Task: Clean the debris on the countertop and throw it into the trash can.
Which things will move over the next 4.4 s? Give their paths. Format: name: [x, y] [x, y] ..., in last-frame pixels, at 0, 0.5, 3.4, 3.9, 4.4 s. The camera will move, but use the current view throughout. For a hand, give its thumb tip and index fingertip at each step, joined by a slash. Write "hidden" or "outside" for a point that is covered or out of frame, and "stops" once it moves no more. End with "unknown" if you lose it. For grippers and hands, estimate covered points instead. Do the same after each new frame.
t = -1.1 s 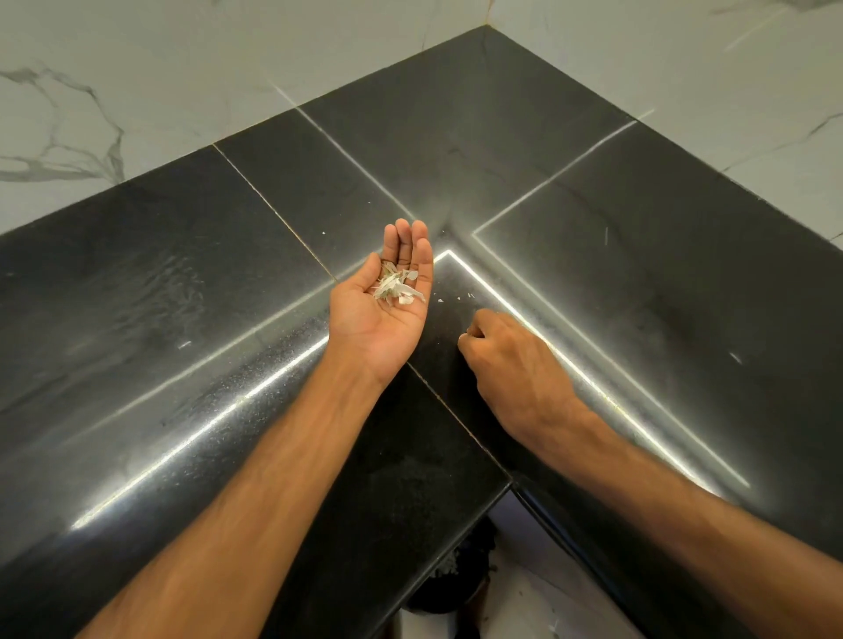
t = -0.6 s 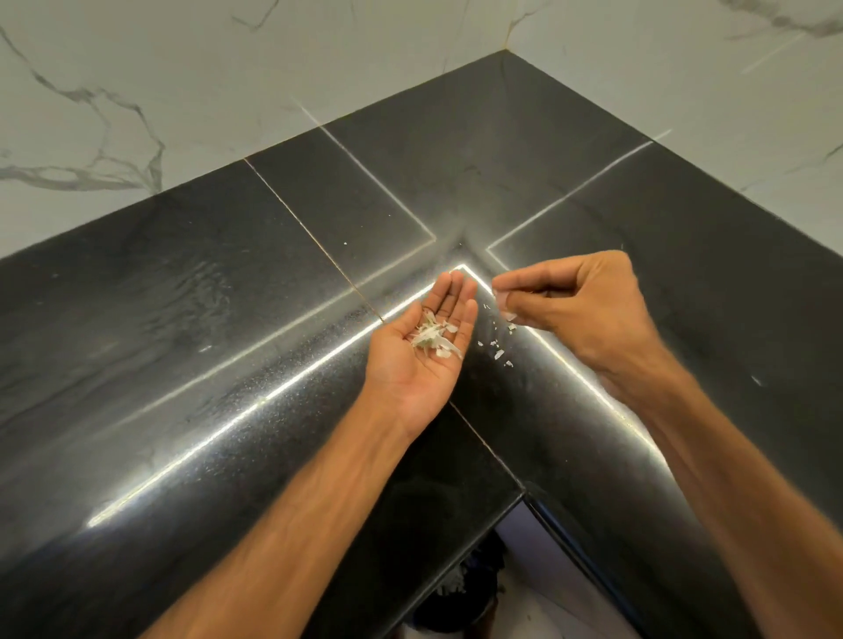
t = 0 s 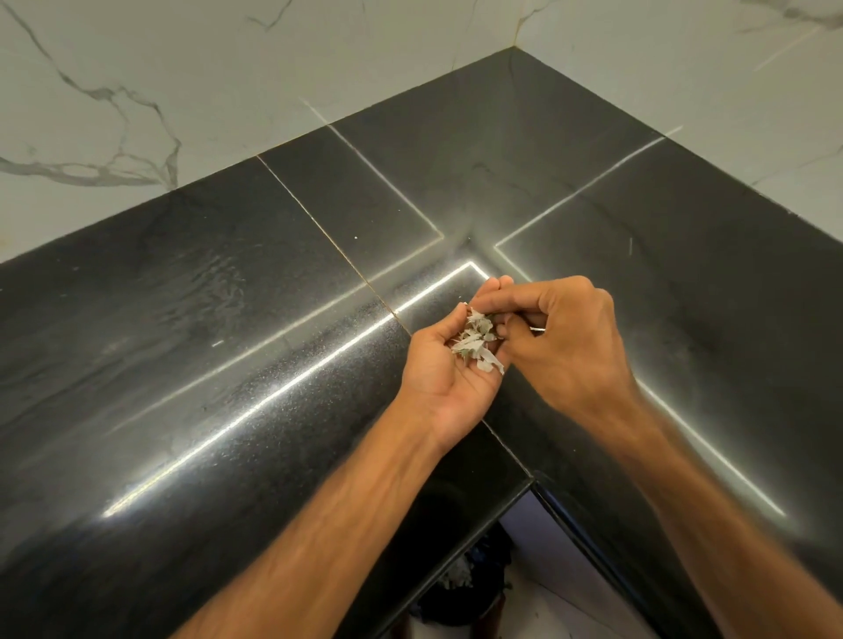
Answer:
bunch of white peel scraps: [476, 341] [474, 348] hidden hidden [448, 597]
right hand: [511, 316]/[477, 298] [520, 304]/[500, 293] [566, 581]/[531, 562] [532, 591]/[521, 584] [529, 623]/[517, 596]

